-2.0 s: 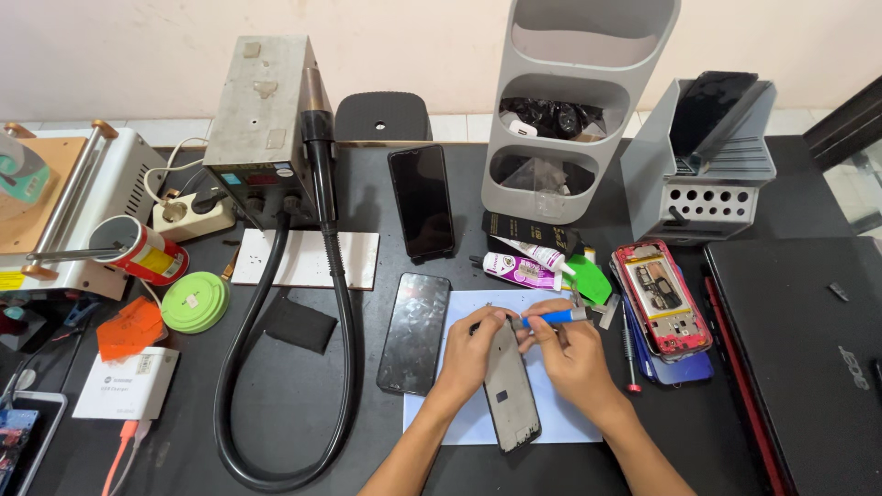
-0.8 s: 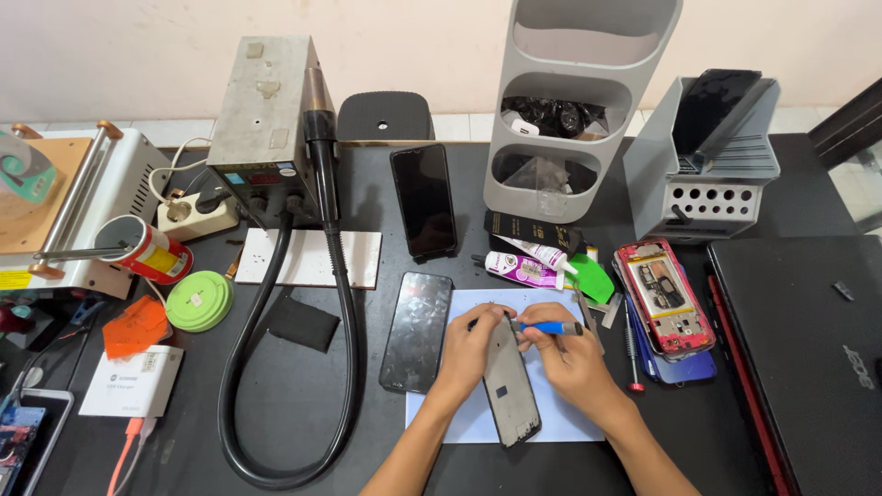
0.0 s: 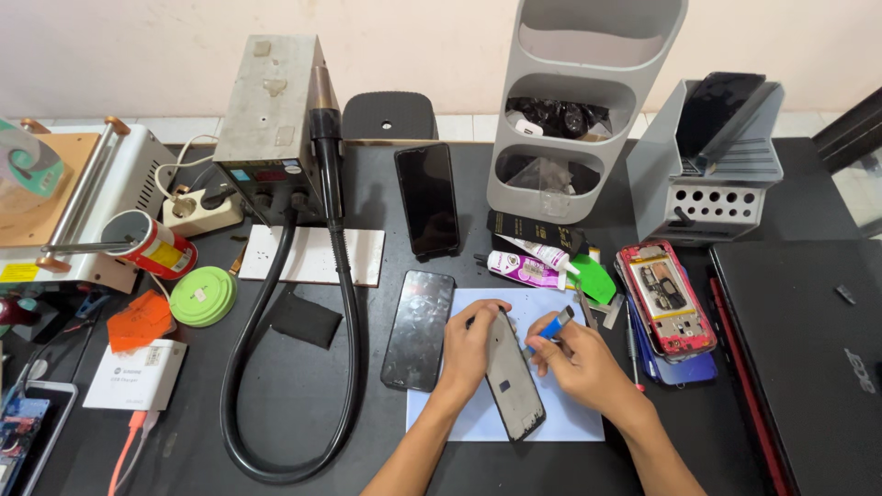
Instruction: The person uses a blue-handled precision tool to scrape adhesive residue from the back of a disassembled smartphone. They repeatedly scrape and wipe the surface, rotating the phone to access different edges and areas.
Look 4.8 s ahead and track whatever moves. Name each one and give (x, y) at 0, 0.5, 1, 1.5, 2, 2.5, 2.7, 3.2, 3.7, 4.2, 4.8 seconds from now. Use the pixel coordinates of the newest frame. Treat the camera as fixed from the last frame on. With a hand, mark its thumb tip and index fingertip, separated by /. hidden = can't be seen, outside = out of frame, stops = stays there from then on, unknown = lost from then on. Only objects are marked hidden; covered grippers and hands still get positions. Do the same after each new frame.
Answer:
blue-handled precision scraper tool: (549, 329) (550, 328) (550, 329) (549, 334) (584, 308) (535, 325) stops
right hand: (533, 342)/(532, 346) (534, 340)/(532, 345) (534, 341)/(531, 346) (535, 350)/(534, 351) (575, 304)/(564, 312) (517, 329)/(511, 331) (516, 335)/(515, 337) (514, 322)/(521, 340) (518, 336)/(524, 346) (519, 333)/(519, 337) (517, 332)/(520, 338)

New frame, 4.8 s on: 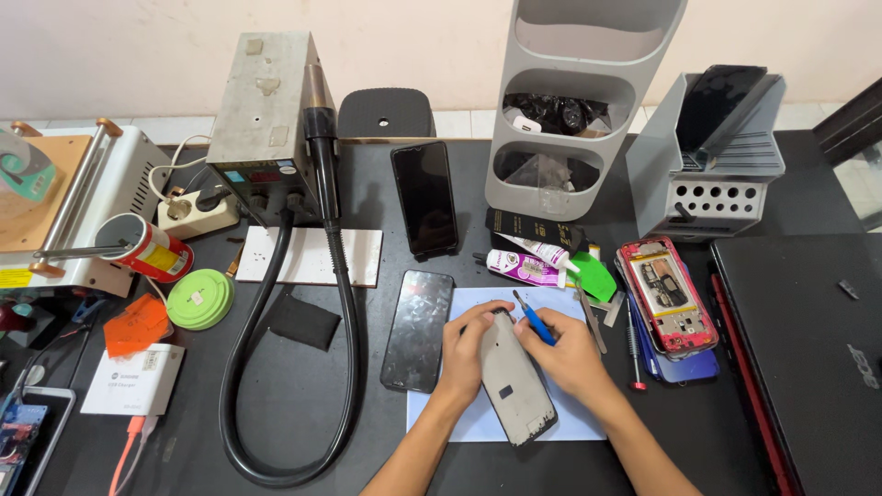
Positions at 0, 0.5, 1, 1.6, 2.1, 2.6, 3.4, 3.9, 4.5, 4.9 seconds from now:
blue-handled precision scraper tool: (537, 324) (542, 322) (538, 325) (580, 310) (550, 319) (552, 320) (544, 331) (545, 324) stops
left hand: (488, 318)/(511, 310) (499, 325)/(518, 317) (501, 319)/(515, 310) (489, 315)/(513, 310) (498, 324)/(516, 317) (495, 319)/(513, 313) (482, 320)/(507, 311) (470, 317)/(502, 306) (477, 316)/(504, 308) (478, 318)/(504, 309)
right hand: (517, 330)/(521, 336) (519, 316)/(532, 339) (517, 321)/(527, 319) (559, 300)/(559, 323) (518, 323)/(521, 326) (522, 326)/(523, 328) (516, 333)/(524, 345) (521, 340)/(520, 344) (518, 334)/(520, 337) (514, 328)/(516, 340)

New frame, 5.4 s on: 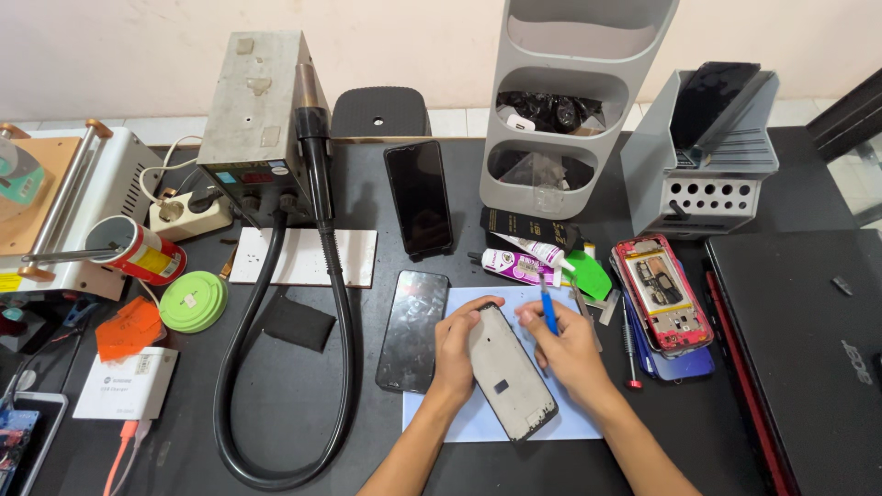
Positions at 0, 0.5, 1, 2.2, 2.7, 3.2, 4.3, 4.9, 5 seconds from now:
disassembled smartphone frame with grey metal plate: (510, 373) (512, 372) (504, 370) (492, 361) stops
blue-handled precision scraper tool: (549, 310) (543, 320) (533, 326) (532, 330) (530, 332) (536, 333) (536, 334) (553, 317) (546, 323)
left hand: (474, 316)/(501, 305) (474, 317)/(498, 304) (468, 310)/(496, 298) (439, 295)/(475, 288) (451, 298)/(478, 286) (466, 307)/(487, 290) (462, 314)/(485, 293) (459, 308)/(480, 284) (468, 309)/(486, 288)
right hand: (527, 317)/(519, 319) (517, 332)/(513, 319) (506, 334)/(510, 336) (511, 342)/(512, 348) (505, 335)/(517, 352) (506, 329)/(517, 352) (508, 335)/(530, 359) (529, 322)/(521, 318) (511, 330)/(512, 321)

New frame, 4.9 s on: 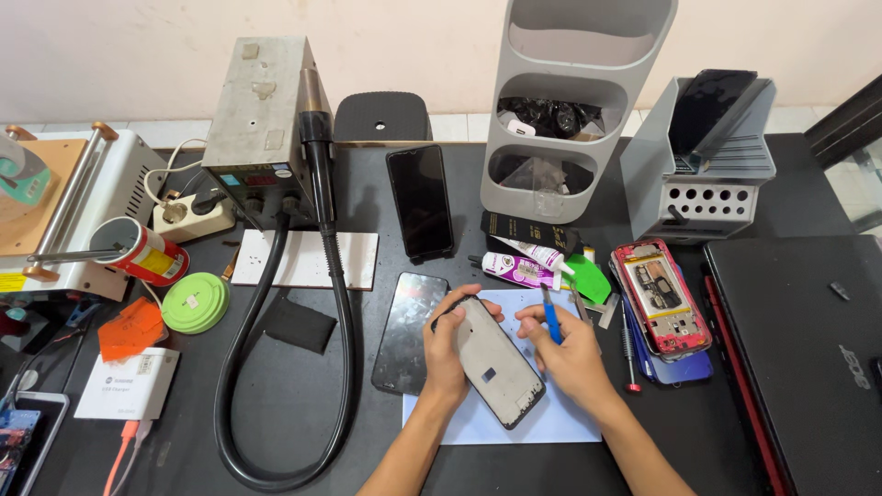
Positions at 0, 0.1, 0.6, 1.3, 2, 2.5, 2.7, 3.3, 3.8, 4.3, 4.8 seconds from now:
blue-handled precision scraper tool: (553, 321) (545, 327) (529, 335) (538, 333) (530, 331) (515, 338) (526, 334) (537, 330) (560, 305) (551, 325) (549, 330)
left hand: (459, 311)/(480, 288) (468, 313)/(486, 291) (476, 317)/(492, 297) (466, 313)/(486, 291) (465, 313)/(489, 294) (471, 312)/(489, 293) (468, 311)/(486, 290) (468, 313)/(489, 294) (462, 309)/(479, 287) (474, 313)/(491, 295) (471, 312)/(488, 293)
right hand: (528, 325)/(521, 322) (510, 333)/(512, 324) (515, 331)/(519, 326) (510, 335)/(511, 339) (507, 337)/(512, 344) (512, 346)/(514, 331) (517, 336)/(521, 324) (510, 336)/(515, 342) (547, 317)/(533, 320) (534, 325)/(537, 325) (531, 331)/(533, 329)

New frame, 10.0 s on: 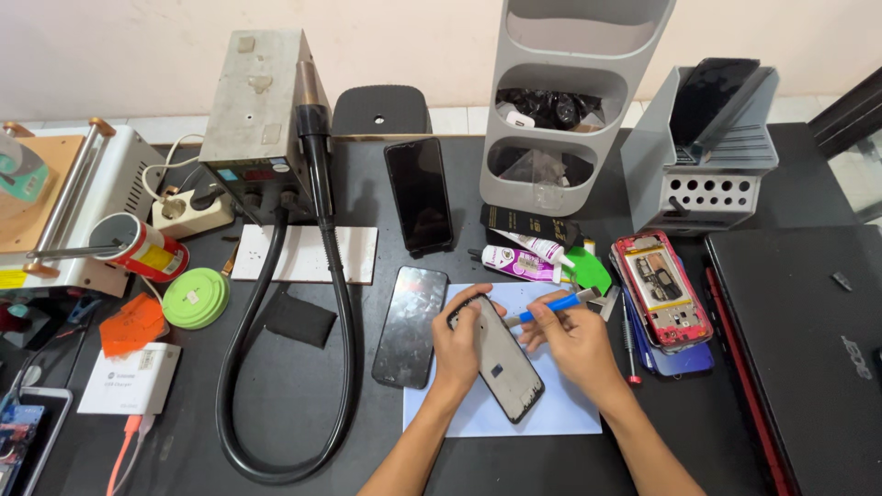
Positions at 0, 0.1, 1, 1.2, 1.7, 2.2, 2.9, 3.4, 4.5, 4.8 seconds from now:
blue-handled precision scraper tool: (550, 309) (552, 309) (556, 315) (547, 309) (557, 318) (545, 313) (522, 319) (544, 309) (553, 306) (555, 309)
left hand: (473, 305)/(492, 291) (472, 305)/(491, 291) (471, 305)/(489, 288) (475, 305)/(492, 290) (472, 304)/(489, 288) (474, 305)/(491, 288) (478, 307)/(493, 289) (475, 305)/(493, 286) (466, 301)/(478, 278) (466, 302)/(477, 280)
right hand: (538, 311)/(532, 313) (537, 311)/(535, 316) (542, 314)/(539, 321) (537, 311)/(529, 309) (538, 318)/(539, 328) (530, 316)/(523, 308) (510, 324)/(516, 316) (533, 308)/(539, 304) (546, 313)/(540, 303) (542, 313)/(543, 310)

